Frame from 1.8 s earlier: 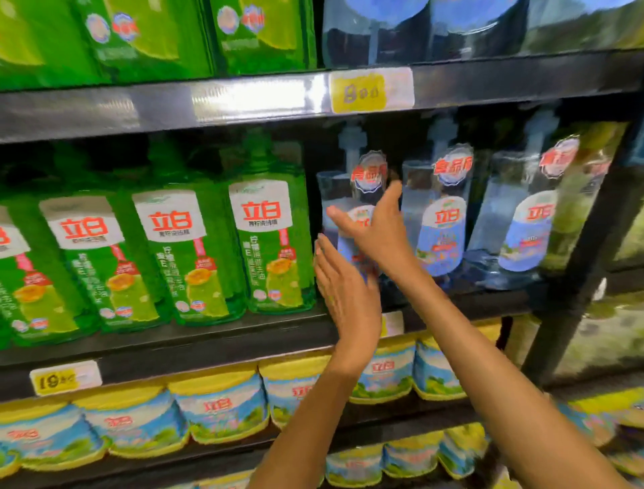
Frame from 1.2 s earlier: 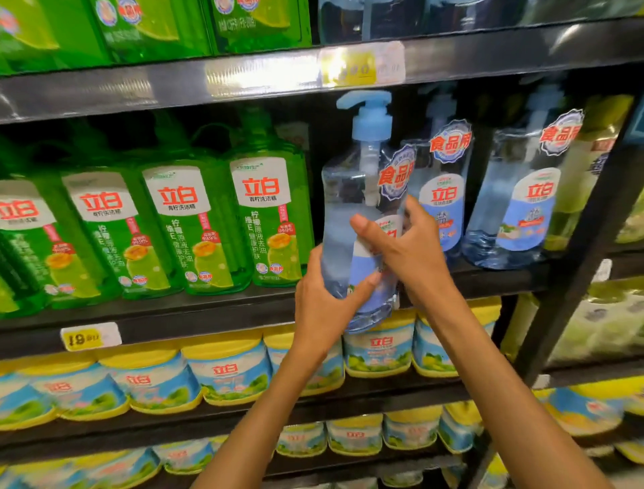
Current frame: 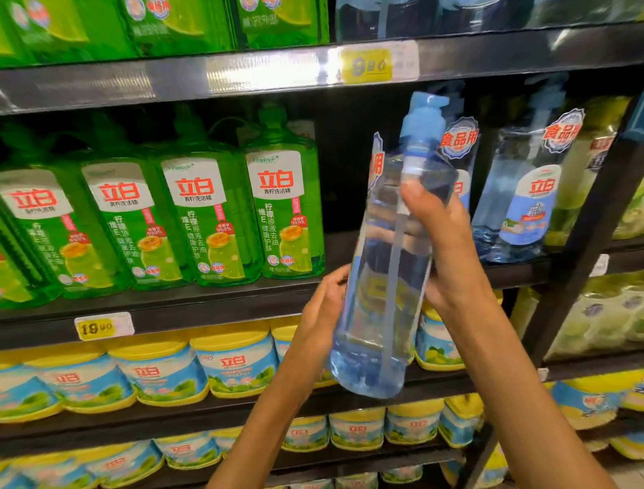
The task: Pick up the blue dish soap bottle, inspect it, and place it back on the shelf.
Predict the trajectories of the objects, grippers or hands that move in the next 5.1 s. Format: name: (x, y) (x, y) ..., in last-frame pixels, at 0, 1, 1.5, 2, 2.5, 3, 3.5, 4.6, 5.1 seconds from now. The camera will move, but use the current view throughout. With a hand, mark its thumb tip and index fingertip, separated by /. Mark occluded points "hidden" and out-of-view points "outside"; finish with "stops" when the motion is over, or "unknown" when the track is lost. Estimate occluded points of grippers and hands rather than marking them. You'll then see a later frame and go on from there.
blue dish soap pump bottle: (394, 257) (380, 283) (367, 270) (364, 274) (369, 256) (371, 298) (395, 277) (377, 266) (371, 231)
left hand: (350, 276)/(369, 260) (347, 301)/(375, 295) (356, 324)/(355, 289) (323, 315)/(363, 335) (359, 330)/(344, 283) unknown
right hand: (392, 187)/(394, 174) (386, 209)/(363, 225) (363, 217)/(356, 216) (392, 195)/(352, 199) (358, 235)/(364, 204) (352, 290)/(346, 211) (411, 313)/(374, 233) (375, 236)/(368, 257) (355, 188)/(356, 188)

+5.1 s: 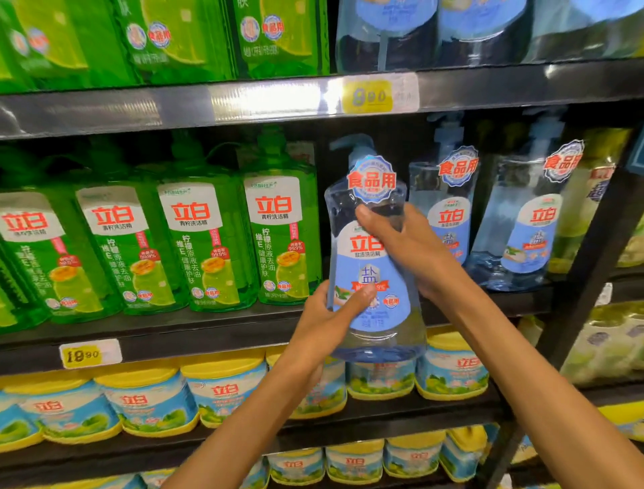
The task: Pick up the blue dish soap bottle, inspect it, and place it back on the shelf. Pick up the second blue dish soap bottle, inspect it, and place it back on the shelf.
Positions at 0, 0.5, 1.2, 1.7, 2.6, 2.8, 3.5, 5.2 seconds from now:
blue dish soap pump bottle: (370, 257) (370, 223) (369, 213) stops
blue dish soap pump bottle: (443, 207) (443, 207) (443, 207) (443, 207) (443, 207) (445, 206) (521, 261) (492, 282)
left hand: (376, 290)/(368, 277) (375, 264)/(358, 236) (374, 264)/(333, 232) (367, 267)/(327, 234) (367, 264)/(326, 232) (374, 262)/(337, 232) (499, 304)/(487, 287) (484, 285)/(502, 289)
right hand: (355, 213)/(355, 211) (361, 198)/(376, 179) (363, 199)/(402, 159) (352, 195)/(395, 170) (434, 182)/(446, 180) (430, 182)/(439, 180) (513, 206)/(501, 191) (468, 213)/(433, 232)

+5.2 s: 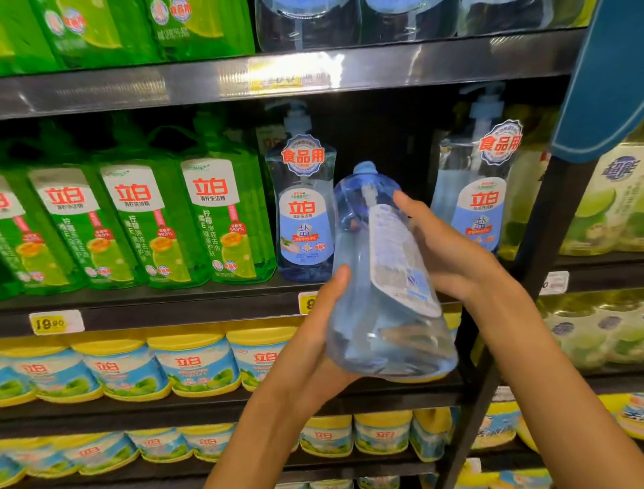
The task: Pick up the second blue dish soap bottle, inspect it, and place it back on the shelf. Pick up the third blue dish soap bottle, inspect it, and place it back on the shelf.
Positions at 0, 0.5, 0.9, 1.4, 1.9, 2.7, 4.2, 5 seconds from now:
blue dish soap pump bottle: (382, 267) (403, 250) (395, 235) (396, 244) (394, 268) (403, 260) (389, 200) (382, 189)
left hand: (361, 269)/(397, 275) (361, 271)/(384, 280) (368, 283)/(349, 256) (368, 310)/(344, 255) (364, 290)/(372, 284) (362, 259)/(403, 261) (390, 262)/(358, 224) (378, 256)/(354, 221)
right hand: (385, 200)/(361, 219) (423, 209)/(398, 193) (387, 247)/(391, 201) (390, 264)/(392, 208) (400, 208)/(396, 188) (407, 192)/(392, 210) (404, 155)/(414, 137) (387, 163)/(410, 145)

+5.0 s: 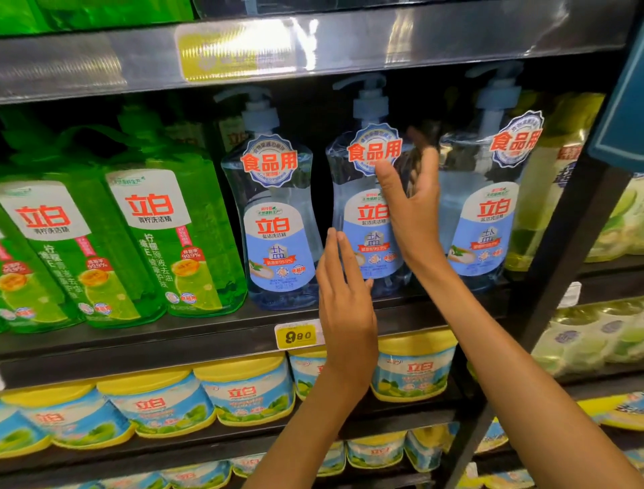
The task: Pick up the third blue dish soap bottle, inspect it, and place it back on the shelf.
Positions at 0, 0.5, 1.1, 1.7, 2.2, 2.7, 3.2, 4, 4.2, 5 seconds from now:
blue dish soap pump bottle: (477, 192) (477, 192) (478, 220) (459, 296) (450, 286) (472, 340) (488, 376) (470, 299) (474, 293) (494, 267)
left hand: (369, 277)/(339, 237) (440, 283)/(429, 230) (478, 311)/(412, 249) (420, 359)/(421, 320) (358, 316)/(419, 328) (367, 341)/(464, 339) (401, 374)/(457, 365) (461, 418)/(422, 324) (367, 350)/(408, 328) (453, 358)/(408, 284)
right hand: (376, 166)/(403, 142) (466, 192)/(539, 162) (444, 209)/(498, 175) (454, 209)/(454, 197) (496, 155)/(418, 169) (492, 207)/(442, 230) (481, 243)/(444, 265) (460, 212)/(465, 202) (519, 206)/(463, 203) (500, 260)/(480, 220)

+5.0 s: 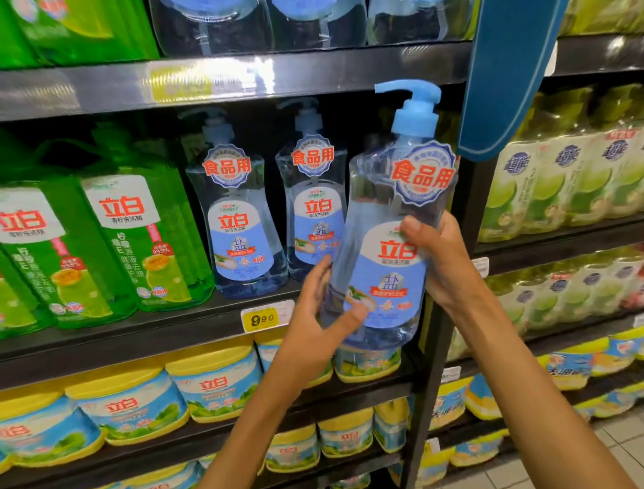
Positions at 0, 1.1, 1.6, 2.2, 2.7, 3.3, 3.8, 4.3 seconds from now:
blue dish soap pump bottle: (390, 230) (400, 208) (400, 199) (390, 192) stops
left hand: (372, 302)/(342, 255) (396, 258)/(371, 222) (399, 243)/(358, 211) (332, 214)/(282, 193) (336, 214)/(283, 194) (261, 240)/(210, 221) (258, 239)/(211, 223) (259, 247)/(212, 226)
right hand: (389, 222)/(385, 200) (406, 192)/(406, 171) (404, 184)/(412, 155) (403, 175)/(414, 157) (410, 181)/(399, 188) (341, 198)/(358, 170) (303, 209)/(349, 164) (371, 208)/(418, 179)

